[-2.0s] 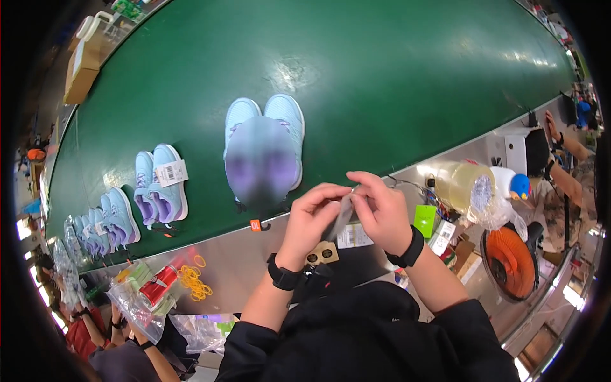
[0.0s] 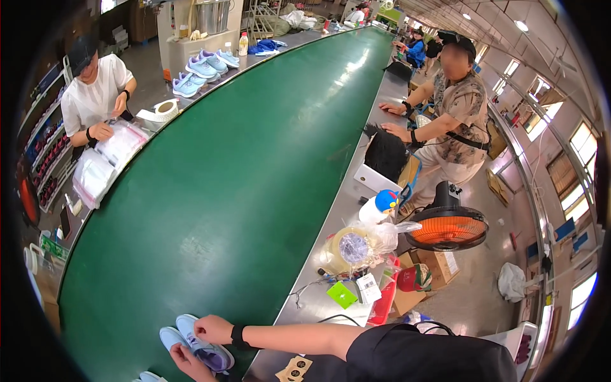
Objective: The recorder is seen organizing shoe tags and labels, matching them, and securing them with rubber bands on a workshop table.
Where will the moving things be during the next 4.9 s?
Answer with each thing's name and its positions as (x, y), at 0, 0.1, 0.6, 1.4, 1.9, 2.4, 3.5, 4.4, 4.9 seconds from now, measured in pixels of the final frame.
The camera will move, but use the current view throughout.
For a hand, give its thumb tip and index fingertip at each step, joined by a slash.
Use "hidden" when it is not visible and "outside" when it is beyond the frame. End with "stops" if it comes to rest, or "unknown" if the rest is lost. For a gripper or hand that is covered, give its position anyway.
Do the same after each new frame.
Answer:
stack of white barcode tags: (305, 341) (305, 341) (305, 341) (305, 341) (305, 341) (303, 345) outside outside outside
pile of brown cardboard tags: (294, 369) (294, 369) (294, 369) (294, 369) (294, 369) (296, 372) (286, 378) stops
left hand: (182, 348)/(180, 346) (192, 349)/(187, 348) (194, 354)/(188, 353) (204, 368)/(185, 364) outside (311, 366)/(283, 363) (291, 379)/(297, 366) (284, 377)/(307, 367) (302, 371)/(314, 369)
right hand: (199, 334)/(199, 333) (196, 339)/(197, 337) (196, 351)/(195, 349) outside (350, 362)/(349, 361) (314, 357)/(303, 350) outside outside outside/(316, 368)

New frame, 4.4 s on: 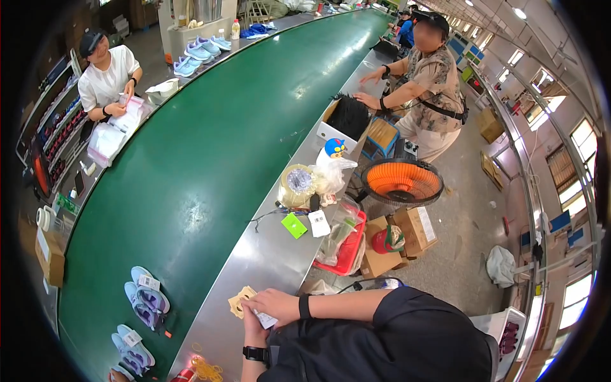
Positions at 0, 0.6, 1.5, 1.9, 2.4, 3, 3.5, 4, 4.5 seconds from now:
stack of white barcode tags: (264, 317) (269, 311) hidden hidden (261, 312) (299, 315) (294, 311) (282, 310) hidden
left hand: (239, 297)/(261, 292) (257, 297)/(269, 298) (288, 329)/(288, 323) (281, 321)/(282, 316) (273, 310)/(274, 305) (285, 302)/(292, 295) (284, 301)/(288, 294) (288, 305)/(285, 299) (278, 309)/(277, 299)
right hand: (273, 322)/(243, 299) (278, 314)/(263, 286) (331, 306)/(335, 305) (321, 288)/(323, 285) (306, 281)/(304, 277) (306, 320)/(285, 311) (302, 317)/(280, 309) (297, 317)/(273, 313) (288, 320)/(267, 316)

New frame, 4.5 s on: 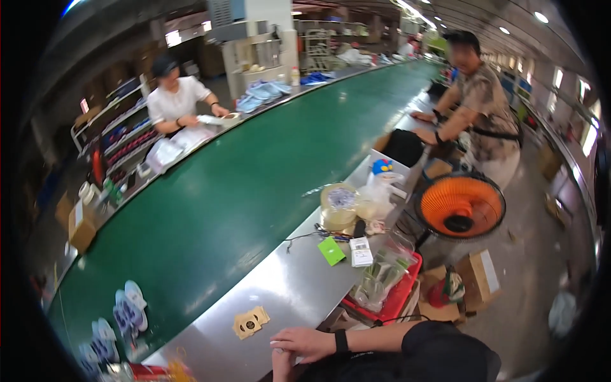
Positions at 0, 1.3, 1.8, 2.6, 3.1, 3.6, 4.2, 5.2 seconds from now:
stack of white barcode tags: hidden (275, 339) (285, 341) (291, 326) (290, 326) (289, 328) (289, 329) hidden
left hand: (292, 343)/(297, 334) (283, 339)/(280, 329) (272, 336)/(281, 328) (290, 323)/(295, 313) stops
right hand: (299, 359)/(272, 344) (290, 352)/(271, 333) (288, 352)/(272, 325) (298, 340)/(289, 309) (296, 338)/(284, 314) (296, 343)/(285, 312) (297, 340)/(288, 315) (279, 332)/(268, 316)

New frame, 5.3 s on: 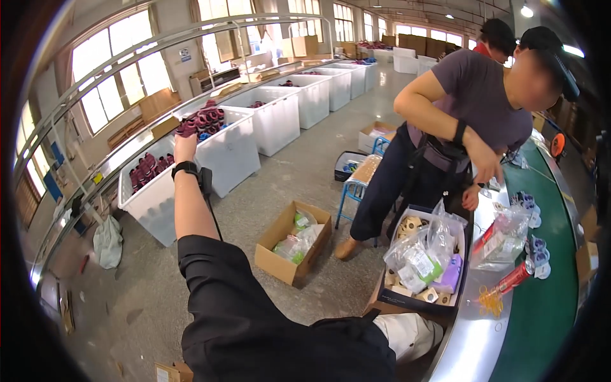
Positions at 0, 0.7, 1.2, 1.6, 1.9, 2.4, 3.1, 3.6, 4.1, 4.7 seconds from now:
clear plastic bag of tags: (416, 263) (416, 263) (416, 263) (416, 263) (416, 263) (418, 263) (419, 263) (447, 243) (504, 320) (481, 346)
left hand: (196, 134)/(183, 135) (225, 129)/(211, 123) (281, 273)/(283, 268) (384, 319)/(385, 318) (454, 328)/(465, 321) (450, 283)/(462, 272) (415, 243)/(419, 240) (443, 210)/(444, 193) (521, 271)/(525, 262) (488, 310)/(490, 313)
right hand: outside outside outside outside outside outside (458, 339)/(469, 329) (430, 321)/(443, 312) outside outside

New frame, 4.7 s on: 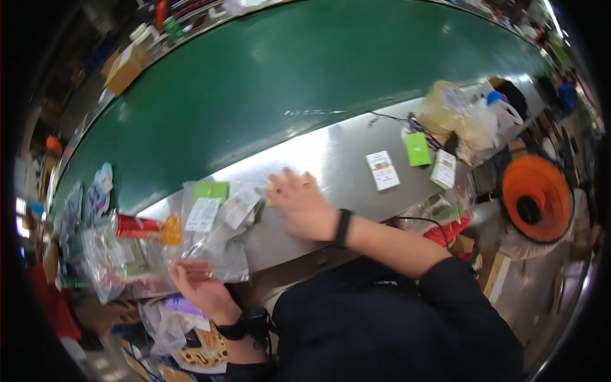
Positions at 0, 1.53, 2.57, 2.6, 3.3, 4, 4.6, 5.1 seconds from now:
pile of brown cardboard tags: (286, 189) (359, 154) stops
green-backed barcode tag: (417, 149) (414, 145) (419, 172) (413, 177) (381, 197) (445, 194) (445, 191) hidden
left hand: (176, 271)/(177, 261) (196, 255)/(194, 245) (208, 244)/(189, 236) (209, 243)/(190, 235) (208, 246)/(191, 238) (204, 281)/(197, 276) (440, 176)/(444, 168) (437, 182)/(437, 177)
right hand: (285, 216)/(275, 189) (421, 159)/(421, 155) (424, 185)/(429, 177) (418, 190)/(424, 181) (391, 209)/(394, 201) (447, 208)/(452, 203) (447, 198)/(448, 193) (446, 194)/(447, 187)

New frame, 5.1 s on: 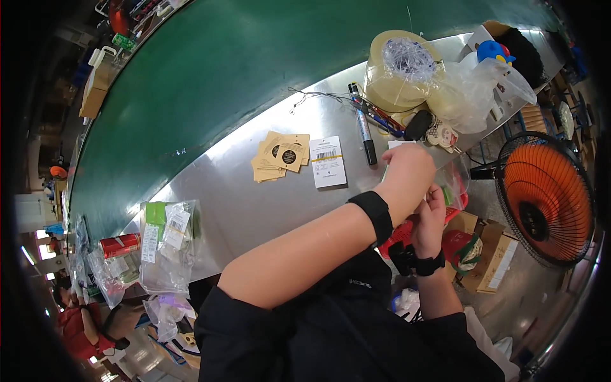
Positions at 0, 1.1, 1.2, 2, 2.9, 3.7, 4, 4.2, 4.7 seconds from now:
rubber-banded stack of green and white tags: (397, 156) (400, 176) (400, 176) (406, 174) (363, 216) (375, 227) (384, 217) (395, 209) (379, 203)
left hand: (403, 177)/(404, 170) (406, 182)/(403, 180) (406, 182)/(403, 180) (410, 191)/(409, 189) (373, 194)/(367, 173) (388, 205)/(386, 190) (398, 214)/(397, 187) (405, 211)/(400, 179) (390, 202)/(392, 172)
right hand: (417, 193)/(421, 183) (420, 198)/(419, 175) (419, 197)/(419, 174) (414, 185)/(425, 173) (372, 245)/(394, 191) (363, 260)/(380, 189) (374, 252)/(403, 177) (382, 240)/(413, 172) (371, 230)/(395, 162)

